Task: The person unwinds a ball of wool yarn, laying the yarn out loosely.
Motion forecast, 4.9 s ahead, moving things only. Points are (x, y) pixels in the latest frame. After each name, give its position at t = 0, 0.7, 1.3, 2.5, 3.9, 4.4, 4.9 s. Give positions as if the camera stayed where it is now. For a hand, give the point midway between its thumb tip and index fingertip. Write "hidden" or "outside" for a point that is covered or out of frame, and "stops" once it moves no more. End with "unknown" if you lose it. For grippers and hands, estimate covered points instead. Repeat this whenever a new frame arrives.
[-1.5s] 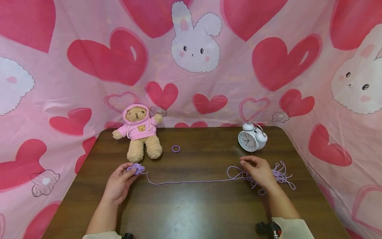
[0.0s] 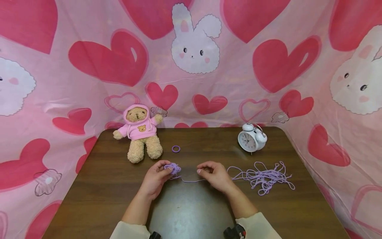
purple wool yarn: (188, 181) (182, 172) (181, 172) (188, 171) (194, 171) stops
left hand: (170, 168) (178, 169) (177, 170) (166, 172) (151, 171) (146, 169) (142, 169)
right hand: (197, 172) (184, 180) (184, 181) (205, 175) (233, 170) (246, 171) (256, 171)

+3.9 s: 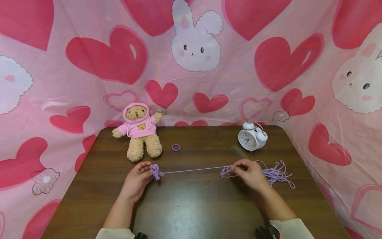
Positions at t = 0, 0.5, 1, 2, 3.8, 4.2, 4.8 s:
purple wool yarn: (194, 170) (197, 168) (197, 169) (197, 168) (197, 172) (197, 172) (197, 177)
left hand: (151, 170) (145, 168) (142, 168) (127, 168) unknown
right hand: (233, 169) (247, 170) (257, 170) (278, 171) (301, 176) (299, 174) (298, 176)

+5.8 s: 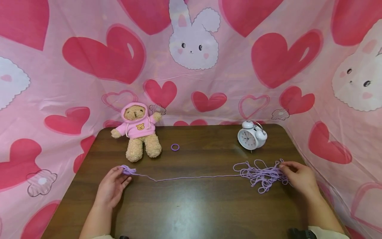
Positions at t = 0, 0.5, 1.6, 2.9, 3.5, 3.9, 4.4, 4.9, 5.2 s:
purple wool yarn: (197, 177) (197, 177) (197, 175) (183, 170) (181, 168) (183, 168) (188, 167) (192, 166) (194, 165)
left hand: (120, 169) (127, 168) (153, 165) (178, 166) (176, 165) (172, 167) (168, 168) (159, 166) (153, 166)
right hand: (284, 167) (266, 162) (228, 163) (187, 178) (184, 178) (192, 176) (202, 172) (213, 170) (221, 169)

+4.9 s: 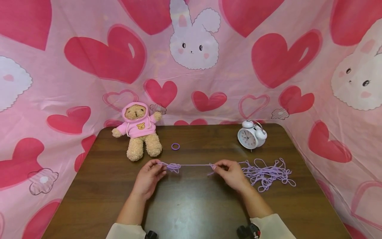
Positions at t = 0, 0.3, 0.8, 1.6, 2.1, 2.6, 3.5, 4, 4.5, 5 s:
purple wool yarn: (192, 165) (194, 164) (195, 164) (197, 164) (196, 170) (196, 166) (195, 165) (196, 173) stops
left hand: (160, 166) (154, 165) (143, 163) (129, 162) (120, 162) (112, 163) (102, 163) (104, 163) (106, 163) (108, 163)
right hand: (213, 169) (221, 168) (236, 166) (258, 166) (269, 165) (280, 166) (290, 168) (289, 172) (289, 169) (277, 163)

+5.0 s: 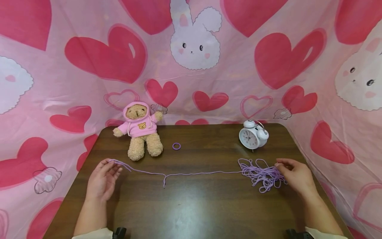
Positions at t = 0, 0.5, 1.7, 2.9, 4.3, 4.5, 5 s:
purple wool yarn: (197, 173) (197, 173) (187, 174) (176, 174) (189, 168) (193, 170) (194, 165)
left hand: (109, 163) (113, 162) (120, 162) (123, 162) (121, 161) (119, 162) (117, 163)
right hand: (279, 164) (252, 160) (194, 171) (179, 177) (205, 170) (212, 170) (232, 168)

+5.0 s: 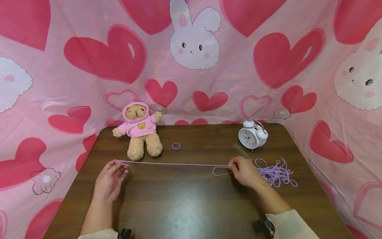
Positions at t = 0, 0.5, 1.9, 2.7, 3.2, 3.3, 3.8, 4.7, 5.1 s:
purple wool yarn: (194, 165) (196, 163) (199, 163) (203, 166) (205, 168) (205, 168) (205, 171) stops
left hand: (117, 163) (116, 165) (121, 165) (122, 167) (126, 168) (127, 169) (133, 170) (138, 169) (138, 169)
right hand: (231, 168) (249, 166) (281, 163) (291, 167) (294, 170) (295, 170) (289, 174) (292, 170) (280, 165)

